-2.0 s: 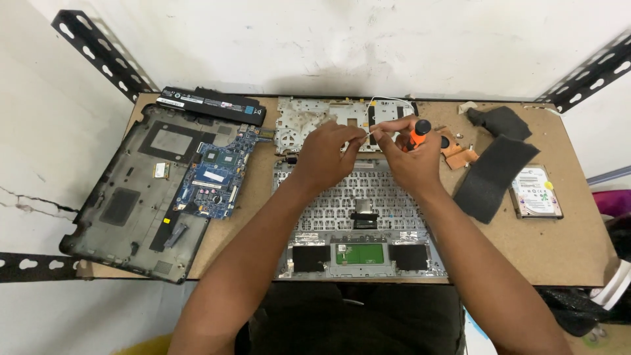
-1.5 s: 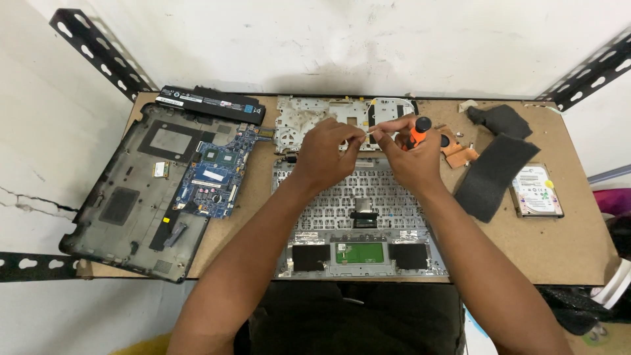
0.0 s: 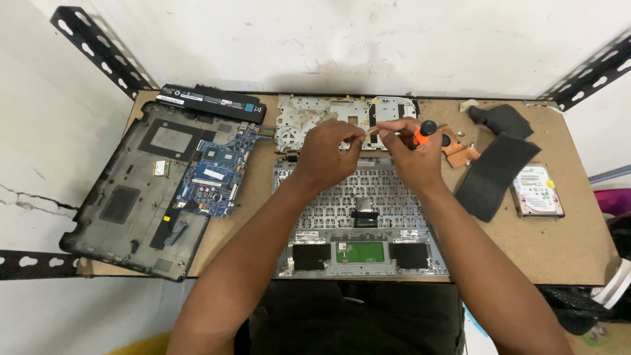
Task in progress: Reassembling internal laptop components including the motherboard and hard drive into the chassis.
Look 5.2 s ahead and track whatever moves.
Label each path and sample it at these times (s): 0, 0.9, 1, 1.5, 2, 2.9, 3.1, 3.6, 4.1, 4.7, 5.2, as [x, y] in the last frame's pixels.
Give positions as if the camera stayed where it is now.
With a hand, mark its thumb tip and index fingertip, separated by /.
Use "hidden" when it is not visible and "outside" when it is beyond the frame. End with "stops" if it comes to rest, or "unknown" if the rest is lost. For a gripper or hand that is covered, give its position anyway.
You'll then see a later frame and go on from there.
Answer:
blue laptop motherboard: [217, 173] [217, 173] [217, 173] [217, 173] [217, 173] [223, 165] [224, 162] [296, 117] [330, 107] [333, 113] [336, 116]
orange and black screwdriver: [421, 137] [416, 136] [416, 135] [416, 134] [449, 121] [447, 127] [445, 128] [442, 133] [440, 138] [438, 136] [436, 135]
thin white wire: [372, 103] [373, 102] [373, 102] [375, 100] [383, 97] [387, 98] [387, 98] hidden hidden hidden hidden
left hand: [362, 136]/[368, 136] [362, 138]/[366, 136] [362, 138]/[366, 136] [373, 137]/[361, 118] [305, 139]/[278, 111] [244, 179]/[184, 143] [242, 178]/[184, 139] [306, 149]/[258, 91] [335, 133]/[310, 85] [341, 142]/[319, 91] [342, 143]/[325, 97]
right hand: [382, 129]/[378, 125] [382, 128]/[376, 122] [382, 129]/[377, 121] [389, 124]/[383, 120] [421, 115]/[413, 106] [426, 110]/[410, 111] [428, 107]/[408, 111] [440, 106]/[399, 120] [420, 108]/[435, 106] [402, 118]/[415, 108] [395, 120]/[405, 113]

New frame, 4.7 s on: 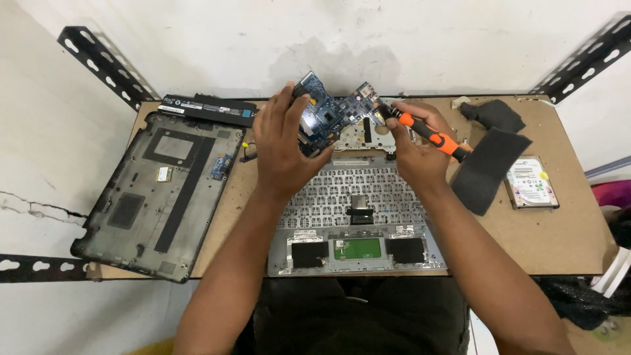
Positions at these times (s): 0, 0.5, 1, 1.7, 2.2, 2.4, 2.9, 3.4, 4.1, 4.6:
blue laptop motherboard: [323, 114] [326, 117] [330, 119] [297, 100] [319, 117] [324, 120] [329, 124] [331, 129] [332, 139] [331, 147]
orange and black screwdriver: [426, 132] [424, 132] [418, 136] [450, 126] [443, 117] [436, 126] [429, 137] [427, 132] [433, 121] [433, 115]
left hand: [335, 143]/[310, 95] [335, 144]/[315, 100] [335, 143]/[321, 104] [317, 132]/[274, 85] [327, 150]/[307, 97] [332, 153]/[315, 102] [337, 157]/[327, 116] [340, 161]/[333, 126] [341, 172]/[334, 137] [339, 178]/[337, 142]
right hand: [391, 117]/[403, 107] [384, 120]/[394, 112] [385, 119]/[393, 112] [416, 108]/[423, 102] [403, 108]/[403, 108] [386, 116]/[395, 111] [383, 124]/[396, 116] [378, 124]/[384, 117] [381, 122]/[384, 131] [385, 121]/[384, 135]

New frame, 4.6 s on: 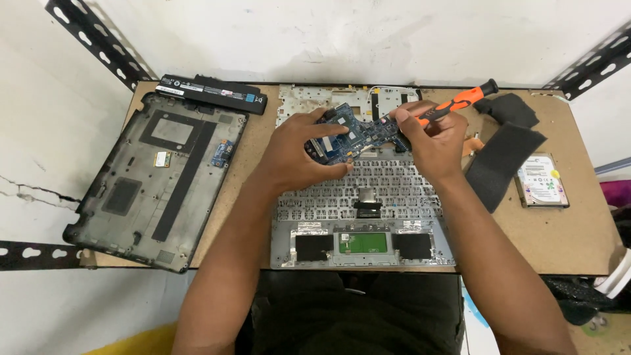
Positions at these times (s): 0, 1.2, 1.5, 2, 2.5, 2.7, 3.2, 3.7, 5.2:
blue laptop motherboard: [343, 135] [344, 125] [341, 111] [343, 107] stops
orange and black screwdriver: [453, 106] [471, 101] [454, 97] [443, 116] [445, 116] [445, 114] [446, 113] stops
left hand: [349, 169]/[349, 130] [345, 162]/[341, 123] [340, 145]/[333, 99] [343, 138]/[338, 93] [343, 138]/[339, 95] [343, 138]/[339, 96] [346, 140]/[340, 97] stops
right hand: [400, 110]/[398, 125] [431, 90]/[416, 104] [424, 97]/[413, 96] [390, 118]/[396, 106] [391, 117]/[393, 100] [392, 120]/[393, 104] stops

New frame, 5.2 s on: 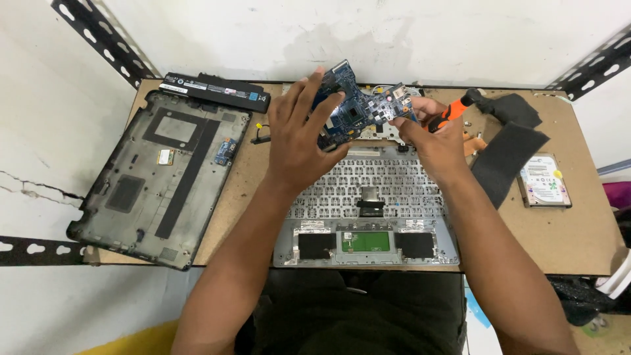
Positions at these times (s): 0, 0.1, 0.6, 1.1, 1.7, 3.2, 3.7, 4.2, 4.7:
blue laptop motherboard: [348, 106] [347, 106] [347, 105] [351, 107] [351, 106] [361, 92] [368, 88] stops
orange and black screwdriver: [453, 110] [452, 111] [451, 112] [449, 113] [448, 113] [466, 106] [471, 109] [464, 112] [470, 110]
left hand: [351, 138]/[344, 96] [351, 139]/[344, 97] [350, 140]/[344, 96] [354, 139]/[347, 98] [353, 140]/[346, 98] [360, 132]/[312, 72] [324, 109]/[301, 108] [323, 131]/[322, 105] [320, 127]/[322, 105]
right hand: [398, 122]/[400, 106] [398, 122]/[400, 106] [396, 120]/[399, 103] [388, 122]/[395, 106] [389, 123]/[395, 106] [410, 107]/[416, 99] [416, 107]/[427, 102] stops

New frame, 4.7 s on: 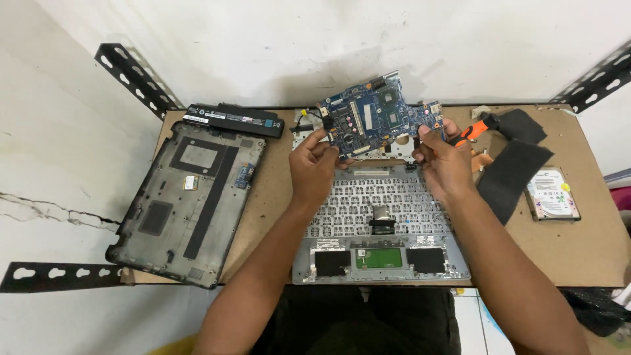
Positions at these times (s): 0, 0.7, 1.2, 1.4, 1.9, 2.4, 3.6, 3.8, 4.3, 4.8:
left hand: [332, 152]/[333, 131] [331, 151]/[331, 130] [333, 154]/[334, 131] [335, 150]/[334, 127] [342, 151]/[332, 132] [340, 153]/[338, 136] [345, 163]/[343, 128] [343, 161]/[343, 129] [340, 155]/[341, 128] [342, 155]/[342, 129]

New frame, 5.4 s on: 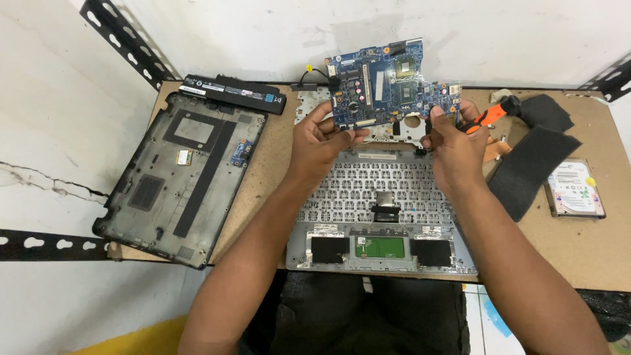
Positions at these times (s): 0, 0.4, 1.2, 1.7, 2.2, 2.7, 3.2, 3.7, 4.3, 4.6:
blue laptop motherboard: [387, 85] [385, 84] [382, 83] [380, 84] [380, 84] [381, 82] [383, 81] [383, 80] [381, 80] [375, 81]
orange and black screwdriver: [489, 115] [485, 117] [477, 119] [475, 117] [475, 119] [476, 119] [474, 120] [473, 121] stops
left hand: [351, 136]/[347, 106] [347, 132]/[343, 104] [344, 128]/[346, 109] [342, 128]/[336, 104] [343, 127]/[319, 89] [340, 125]/[317, 80] [340, 124]/[320, 83] [341, 123]/[319, 83] [339, 122]/[318, 82] [332, 122]/[311, 85]
right hand: [436, 109]/[444, 109] [432, 109]/[442, 109] [429, 110]/[439, 110] [425, 112]/[439, 113] [423, 113]/[432, 114] [424, 113]/[435, 113] [426, 112]/[435, 111] [428, 110]/[437, 111] [428, 111]/[437, 110] [421, 113]/[432, 112]

